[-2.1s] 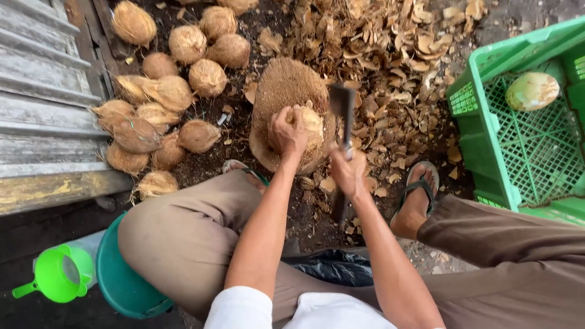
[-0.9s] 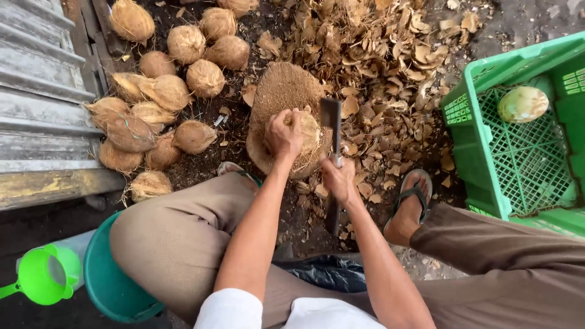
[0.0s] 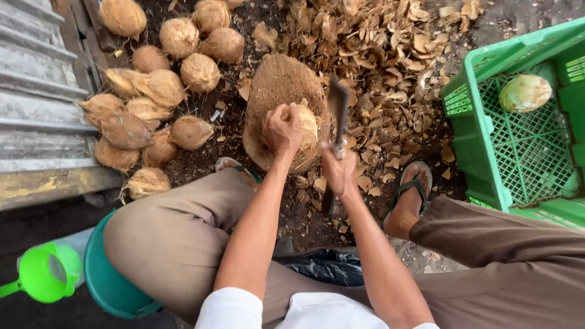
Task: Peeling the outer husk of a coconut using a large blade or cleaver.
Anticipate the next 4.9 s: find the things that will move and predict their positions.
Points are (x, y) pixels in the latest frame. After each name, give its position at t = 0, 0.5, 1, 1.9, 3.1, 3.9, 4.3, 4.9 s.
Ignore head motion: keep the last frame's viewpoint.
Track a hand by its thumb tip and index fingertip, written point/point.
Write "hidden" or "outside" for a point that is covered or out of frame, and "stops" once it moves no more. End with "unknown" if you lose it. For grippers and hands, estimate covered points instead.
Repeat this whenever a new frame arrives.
metal cleaver with dark handle: (337, 146) (334, 157) (343, 157) (330, 154) (363, 137) (332, 160) (341, 152) (366, 139)
left hand: (289, 107)/(290, 109) (307, 109)/(288, 108) (299, 114)/(283, 103) (286, 107)/(286, 106) (288, 110)/(285, 106) (296, 108)/(281, 102) (292, 108)/(287, 103) (290, 107)/(288, 104)
right hand: (322, 145)/(324, 163) (318, 152)/(324, 166) (329, 151)/(334, 161) (318, 149)/(322, 167) (343, 134)/(340, 155) (316, 157)/(321, 165) (332, 148)/(331, 157) (343, 134)/(337, 153)

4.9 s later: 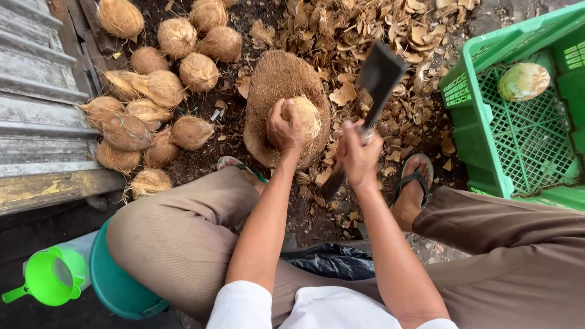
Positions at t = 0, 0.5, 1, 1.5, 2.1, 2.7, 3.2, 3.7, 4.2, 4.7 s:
metal cleaver with dark handle: (366, 128) (331, 148) (338, 150) (348, 137) (350, 132) (337, 136) (344, 135) (329, 147) (328, 152) (323, 153)
left hand: (289, 101)/(286, 98) (289, 103)/(286, 100) (291, 104)/(286, 100) (303, 106)/(275, 93) (289, 98)/(285, 101) (288, 100)/(287, 102) (286, 101)/(285, 103) (283, 105)/(278, 106) stops
right hand: (342, 124)/(337, 144) (321, 142)/(319, 158) (324, 145)/(325, 155) (337, 132)/(337, 136) (335, 127)/(334, 139) (324, 134)/(326, 149) (329, 128)/(332, 147) (321, 139)/(324, 156) (321, 146)/(319, 160) (317, 145)/(319, 159)

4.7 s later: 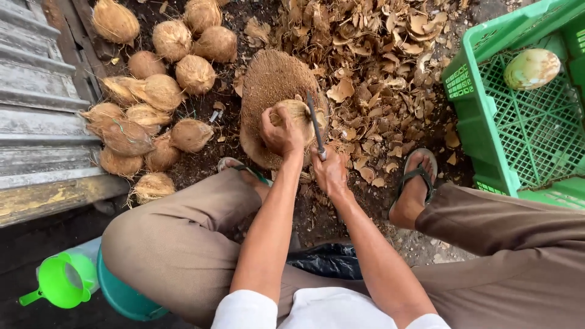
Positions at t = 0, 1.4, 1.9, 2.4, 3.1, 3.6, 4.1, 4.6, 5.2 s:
metal cleaver with dark handle: (322, 154) (358, 130) (326, 151) (341, 155) (335, 142) (330, 151) (331, 145) (324, 149) (333, 161)
left hand: (280, 106)/(276, 110) (282, 105)/(281, 104) (285, 105)/(280, 104) (299, 113)/(281, 105) (282, 97)/(281, 103) (282, 100)/(282, 106) (281, 102)/(282, 107) (285, 102)/(282, 108) (284, 107)/(282, 113)
right hand: (315, 146)/(318, 161) (335, 127)/(333, 148) (318, 145)/(319, 161) (326, 153)/(333, 161) (323, 140)/(324, 148) (322, 141)/(324, 156) (318, 142)/(321, 157) (314, 143)/(321, 160) (321, 146)/(324, 161)

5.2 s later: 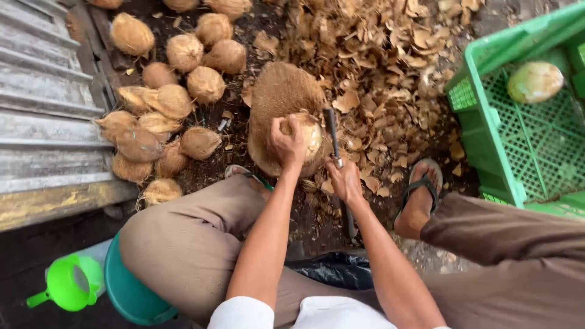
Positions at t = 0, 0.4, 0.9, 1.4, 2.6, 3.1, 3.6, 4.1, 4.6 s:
metal cleaver with dark handle: (339, 164) (337, 155) (336, 168) (340, 147) (348, 148) (330, 156) (344, 156) (343, 150) (342, 151)
left hand: (292, 110)/(289, 116) (293, 113)/(290, 119) (293, 114)/(289, 119) (291, 116)/(288, 119) (296, 113)/(277, 110) (296, 112)/(285, 114) stops

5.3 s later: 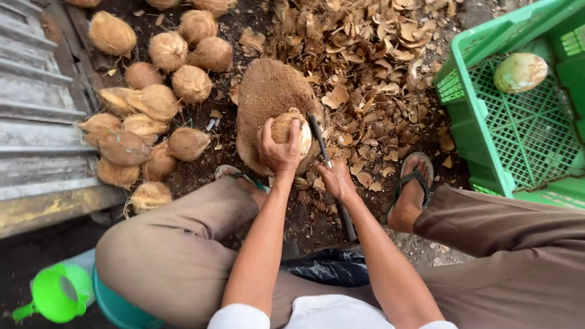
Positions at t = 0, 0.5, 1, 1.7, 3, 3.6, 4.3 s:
metal cleaver with dark handle: (329, 166) (340, 150) (349, 130) (327, 146) (331, 157) (336, 141) (337, 140)
left hand: (295, 116)/(276, 112) (290, 114)/(280, 111) (284, 110)/(281, 111) (284, 111)/(281, 112) (296, 113)/(282, 113) (285, 108)/(281, 107) (285, 105)/(282, 108)
right hand: (315, 164)/(321, 166) (325, 143)/(328, 151) (329, 128)/(331, 148) (312, 144)/(320, 159) (316, 152)/(324, 167) (321, 139)/(325, 155) (321, 140)/(327, 155)

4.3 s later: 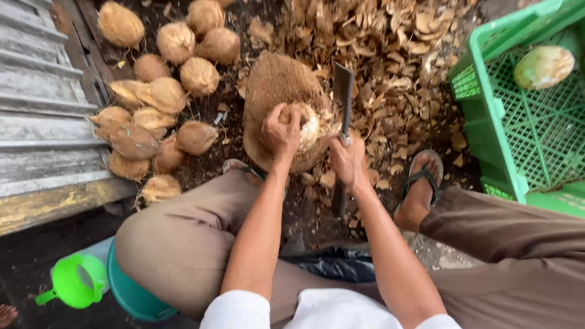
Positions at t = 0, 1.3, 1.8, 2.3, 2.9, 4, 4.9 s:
metal cleaver with dark handle: (345, 138) (331, 157) (336, 153) (341, 140) (353, 134) (347, 141) (335, 149)
left hand: (292, 100)/(290, 103) (289, 107)/(280, 111) (294, 107)/(286, 106) (298, 103)/(293, 105) (296, 101)/(294, 105) (290, 109)/(286, 105) (290, 109)/(287, 106)
right hand: (328, 137)/(334, 152) (317, 154)/(325, 167) (322, 151)/(327, 163) (324, 139)/(331, 159) (327, 141)/(328, 160) (331, 137)/(337, 155) (319, 146)/(329, 161)

